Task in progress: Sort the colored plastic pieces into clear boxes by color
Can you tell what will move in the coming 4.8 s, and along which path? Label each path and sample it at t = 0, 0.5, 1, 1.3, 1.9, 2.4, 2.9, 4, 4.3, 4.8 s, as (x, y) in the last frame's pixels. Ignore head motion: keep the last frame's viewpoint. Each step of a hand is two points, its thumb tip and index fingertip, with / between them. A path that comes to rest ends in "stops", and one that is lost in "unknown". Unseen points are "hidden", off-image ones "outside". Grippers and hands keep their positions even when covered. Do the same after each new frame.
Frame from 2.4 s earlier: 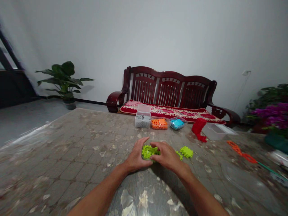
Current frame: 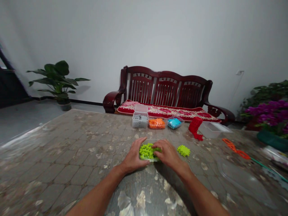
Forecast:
green solid toothed piece: (184, 150) (183, 149) (185, 148) (173, 144) (165, 147) (153, 149) (147, 153) stops
green toothed ring piece: hidden hidden hidden (182, 150) (182, 150) (182, 150) (182, 150) (165, 144) (155, 145) (152, 147)
right hand: (157, 152)/(152, 148) (183, 153)/(183, 144) (185, 150)/(185, 144) (173, 150)/(170, 138) (168, 153)/(163, 142) (154, 156)/(150, 145) (156, 148)/(151, 143) (167, 149)/(163, 137) (159, 151)/(153, 140) (157, 150)/(152, 148)

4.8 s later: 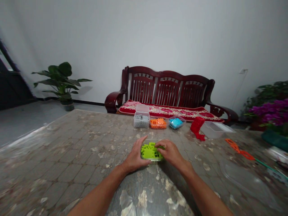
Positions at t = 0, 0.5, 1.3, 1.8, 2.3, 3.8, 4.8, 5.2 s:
shallow clear box of green pieces: (153, 152) (154, 150) (163, 148) (163, 149) (163, 149) (164, 149) stops
left hand: (149, 161)/(147, 137) (148, 160)/(146, 137) (157, 162)/(162, 158) (149, 149)/(151, 137) (154, 152)/(156, 138) (156, 158)/(163, 146) (152, 156)/(158, 149) (156, 158)/(155, 142)
right hand: (158, 150)/(154, 148) (168, 147)/(166, 141) (173, 147)/(172, 142) (172, 145)/(170, 142) (170, 145)/(168, 145) (169, 144)/(166, 143) (179, 148)/(178, 142) (180, 145)/(178, 142)

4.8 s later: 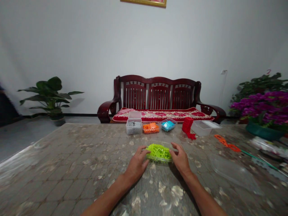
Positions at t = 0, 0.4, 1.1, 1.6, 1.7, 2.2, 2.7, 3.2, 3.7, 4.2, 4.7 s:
shallow clear box of green pieces: (159, 152) (159, 153) (149, 150) (126, 144) (122, 145) (116, 137) (116, 133) (116, 135) (111, 131) (114, 129) (115, 129)
left hand: (146, 161)/(151, 154) (149, 162)/(148, 146) (146, 158)/(143, 139) (124, 152)/(116, 139) (122, 151)/(112, 139) (120, 140)/(105, 135) (117, 137)/(109, 134) (112, 142)/(114, 139) (117, 138)/(119, 134) (116, 139)/(121, 134) (138, 152)/(141, 146)
right hand: (171, 149)/(170, 144) (171, 147)/(170, 143) (172, 146)/(167, 146) (168, 150)/(166, 148) (167, 150)/(166, 148) (167, 152)/(165, 149) stops

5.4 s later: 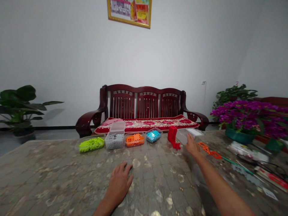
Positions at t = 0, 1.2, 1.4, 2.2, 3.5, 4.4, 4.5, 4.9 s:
clear box with hinged lid: (184, 137) (134, 177) (126, 179) (126, 174) stops
bunch of loose red pieces: (176, 146) (176, 146) (176, 146) (176, 146) (174, 145) (172, 180) stops
left hand: (129, 175)/(132, 166) (111, 163)/(113, 157) (117, 163)/(118, 154) (115, 164)/(117, 158) (113, 161)/(115, 161) stops
right hand: (187, 144)/(186, 134) (148, 180)/(144, 184) (142, 183)/(136, 184) (161, 166)/(159, 155) (174, 147)/(175, 145) (172, 149)/(177, 142) (171, 144)/(179, 137) (169, 141)/(179, 136)

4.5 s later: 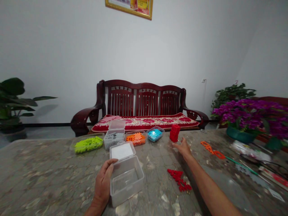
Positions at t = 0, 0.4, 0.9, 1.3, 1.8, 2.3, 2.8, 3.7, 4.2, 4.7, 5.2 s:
clear box with hinged lid: (126, 180) (127, 180) (127, 179) (127, 179) (128, 178) (124, 180) (125, 185) (127, 189) (126, 189) (124, 194) (126, 190)
stack of red pieces: (175, 133) (175, 133) (175, 133) (174, 134) (168, 141) (159, 150) (153, 165) (146, 174) stops
red window piece: hidden hidden hidden hidden hidden hidden hidden (156, 155) (158, 154) (120, 181) (127, 194)
left hand: (114, 164)/(116, 162) (114, 164)/(116, 163) (115, 163)/(116, 162) (115, 163)/(117, 162) (114, 164)/(117, 162) (109, 165)/(114, 161) (114, 165)/(118, 161) (118, 193)/(122, 168) (117, 194)/(118, 166) (118, 196)/(112, 164) (118, 196)/(116, 165)
right hand: (174, 143)/(182, 136) (170, 140)/(181, 135) (173, 140)/(178, 138) (172, 142)/(178, 139) (167, 150)/(172, 144) (159, 159)/(164, 149) (156, 175)/(160, 160) (159, 163)/(162, 149) (158, 159)/(162, 143) (125, 189)/(119, 166) (155, 158)/(156, 146)

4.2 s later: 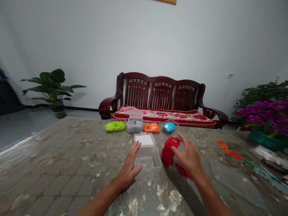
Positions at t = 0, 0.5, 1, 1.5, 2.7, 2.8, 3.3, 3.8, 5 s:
red window piece: (174, 142) (143, 156) (148, 166) (148, 166) (148, 166) (148, 166) hidden hidden hidden
red toothed piece: hidden (171, 144) (171, 144) (171, 143) (141, 163) (141, 163) (141, 163) (141, 163) hidden
red toothed piece: hidden hidden hidden hidden (171, 145) (171, 144) (151, 157) (149, 162) hidden
red toothed piece: hidden hidden hidden hidden hidden hidden hidden (172, 145) (146, 162)
right hand: (174, 146)/(178, 134) (146, 162)/(141, 146) (171, 144)/(173, 135) (172, 147)/(173, 134) (172, 147)/(174, 136) (173, 147)/(174, 136) (155, 161)/(150, 147) (172, 147)/(173, 137) (169, 148)/(166, 141)

